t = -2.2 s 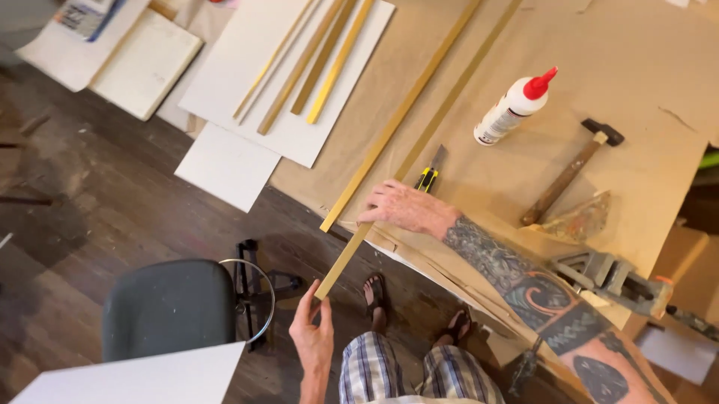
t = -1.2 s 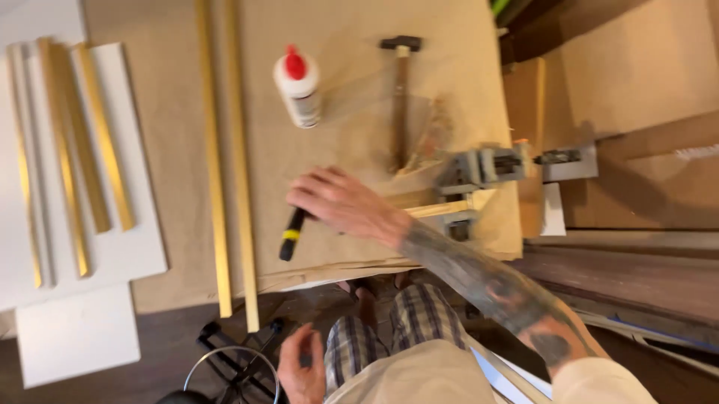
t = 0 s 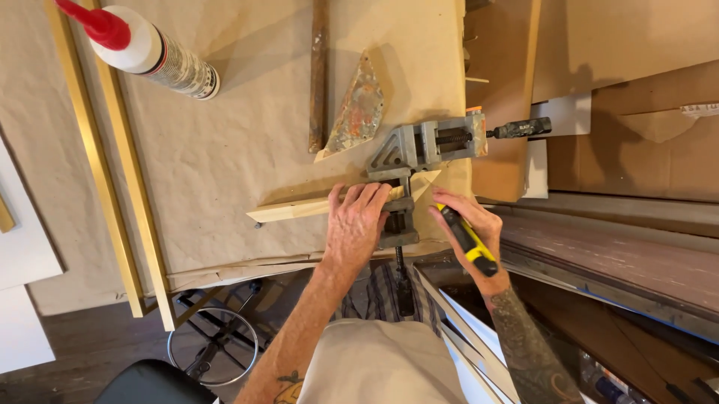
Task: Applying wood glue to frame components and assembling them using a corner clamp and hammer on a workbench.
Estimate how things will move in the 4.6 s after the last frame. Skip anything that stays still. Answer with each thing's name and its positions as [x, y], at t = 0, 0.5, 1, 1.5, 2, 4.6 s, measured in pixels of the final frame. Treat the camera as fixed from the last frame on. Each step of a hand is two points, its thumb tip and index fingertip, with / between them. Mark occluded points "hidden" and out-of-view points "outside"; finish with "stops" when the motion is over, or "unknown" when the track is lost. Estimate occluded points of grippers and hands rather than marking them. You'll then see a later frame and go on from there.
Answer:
yellow and black utility knife: [464, 236] [445, 252] [453, 247] [459, 243] [472, 240] [204, 233]
left hand: [382, 216]/[387, 191] [382, 214]/[385, 193] [382, 215]/[386, 192] [383, 216]/[386, 193] [382, 216]/[386, 194] [226, 393]/[229, 374]
right hand: [427, 209]/[433, 199] [420, 224]/[418, 215] [419, 223]/[417, 213] [420, 222]/[420, 214] [429, 232]/[425, 215] [218, 206]/[209, 210]

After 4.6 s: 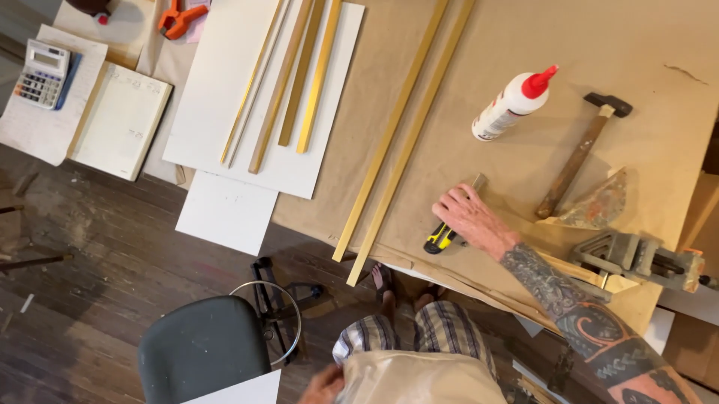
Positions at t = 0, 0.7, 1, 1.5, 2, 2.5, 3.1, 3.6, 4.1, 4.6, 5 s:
white glue bottle with red nozzle: [512, 105] [512, 105] [505, 114] [623, 173] outside outside outside outside outside outside outside
L-shaped gold frame piece: [413, 137] [420, 110] [426, 111] [359, 156] [377, 267] [379, 325] [374, 327] [380, 328] stops
left hand: [350, 368]/[352, 354] [409, 159]/[404, 143] [405, 159]/[408, 133] [327, 217]/[327, 204] [337, 295]/[309, 310] [326, 348]/[298, 356] [326, 352]/[302, 351] stops
right hand: [450, 216]/[444, 216] [520, 141]/[457, 136] [521, 113]/[484, 110] [639, 157]/[579, 156] outside outside outside outside outside outside outside

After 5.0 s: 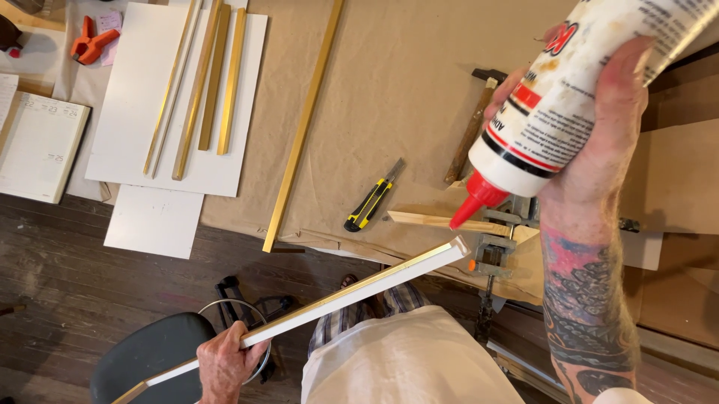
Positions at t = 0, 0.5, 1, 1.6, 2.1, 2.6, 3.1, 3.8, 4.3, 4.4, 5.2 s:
white glue bottle with red nozzle: [573, 86] [393, 99] [377, 110] stops
L-shaped gold frame piece: [315, 310] [320, 322] [313, 315] [308, 310] [309, 311] [295, 320] [289, 320] stops
left hand: [266, 340]/[246, 343] [269, 343]/[243, 356] [260, 342]/[236, 357] [254, 333]/[230, 345] [270, 337]/[248, 342] [277, 335]/[265, 325] [277, 332]/[262, 321] stops
right hand: [633, 63]/[544, 45] [415, 131]/[416, 101] [373, 135]/[375, 146] [416, 262]/[427, 222] [411, 281]/[421, 228] [413, 283]/[429, 237] [403, 277]/[414, 244] [421, 317]/[412, 254] [441, 352]/[411, 250] [452, 359]/[413, 254] [503, 368]/[425, 288]

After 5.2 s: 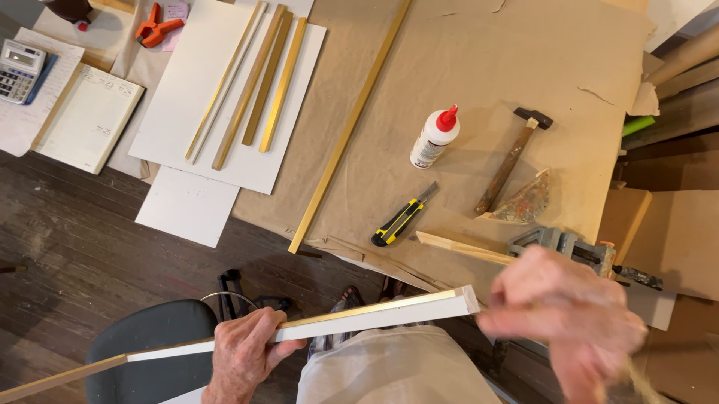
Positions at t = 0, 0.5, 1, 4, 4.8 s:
L-shaped gold frame piece: [309, 327] [312, 329] [313, 328] [198, 292] [252, 300]
left hand: [300, 340]/[282, 324] [302, 340]/[283, 326] [304, 341]/[284, 326] outside [179, 347]/[177, 346]
right hand: outside/[488, 318] outside/[483, 312] outside/[498, 325] [393, 206]/[431, 162] [461, 158]/[429, 162]

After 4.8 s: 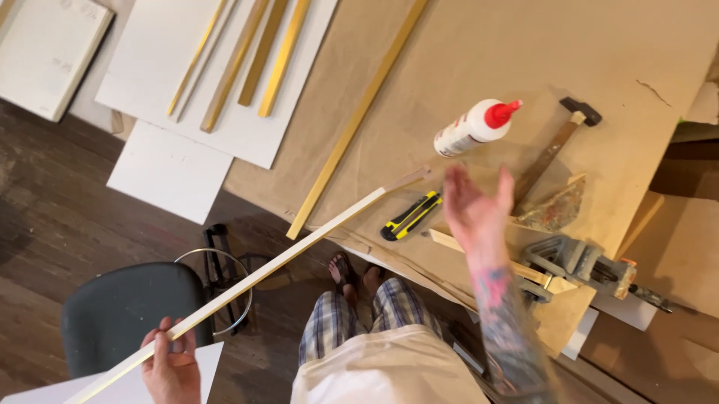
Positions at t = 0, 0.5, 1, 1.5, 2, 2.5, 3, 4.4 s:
white glue bottle with red nozzle: [474, 127] [481, 125] [588, 107] [549, 102] [549, 104] [552, 97] [546, 98] [518, 117]
L-shaped gold frame piece: [242, 287] [217, 297] [229, 284] [232, 280] stops
left hand: [160, 337]/[157, 335] [150, 334]/[148, 331] [146, 326]/[141, 327] [135, 328]/[130, 333] [131, 327]/[125, 332] [129, 329]/[123, 334] [128, 331]/[122, 337] [130, 329]/[126, 332]
right hand: [503, 171]/[460, 166] [514, 110]/[466, 110] [591, 89]/[611, 53] [530, 94]/[572, 67] [534, 91]/[578, 66] [541, 85]/[589, 56] [534, 86]/[575, 59] [495, 133]/[478, 123]

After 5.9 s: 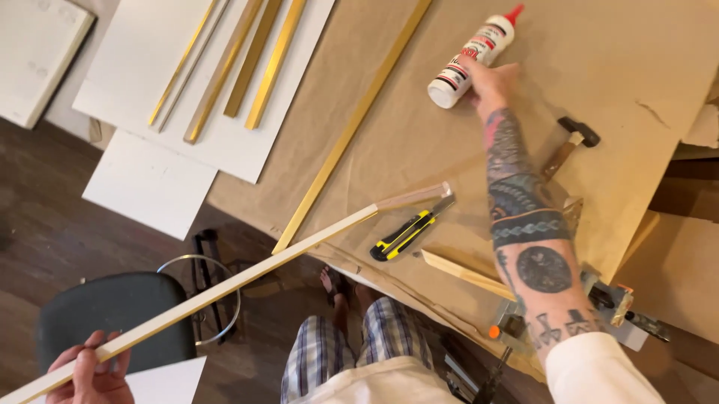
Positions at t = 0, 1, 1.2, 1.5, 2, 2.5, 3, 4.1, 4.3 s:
white glue bottle with red nozzle: [472, 61] [489, 106] stops
L-shaped gold frame piece: [213, 293] [220, 282] [218, 282] [224, 278] stops
left hand: [85, 350]/[82, 349] [83, 339]/[75, 339] [77, 340]/[70, 341] [77, 340]/[73, 339] [78, 342]/[75, 340] [78, 343]/[74, 341] stops
right hand: [458, 56]/[488, 64] [473, 199]/[490, 187] [458, 204]/[467, 189] [457, 199]/[458, 191] [455, 197]/[455, 186] [452, 201]/[459, 191] [453, 224]/[458, 182] [461, 245]/[462, 197] [452, 250]/[453, 203]

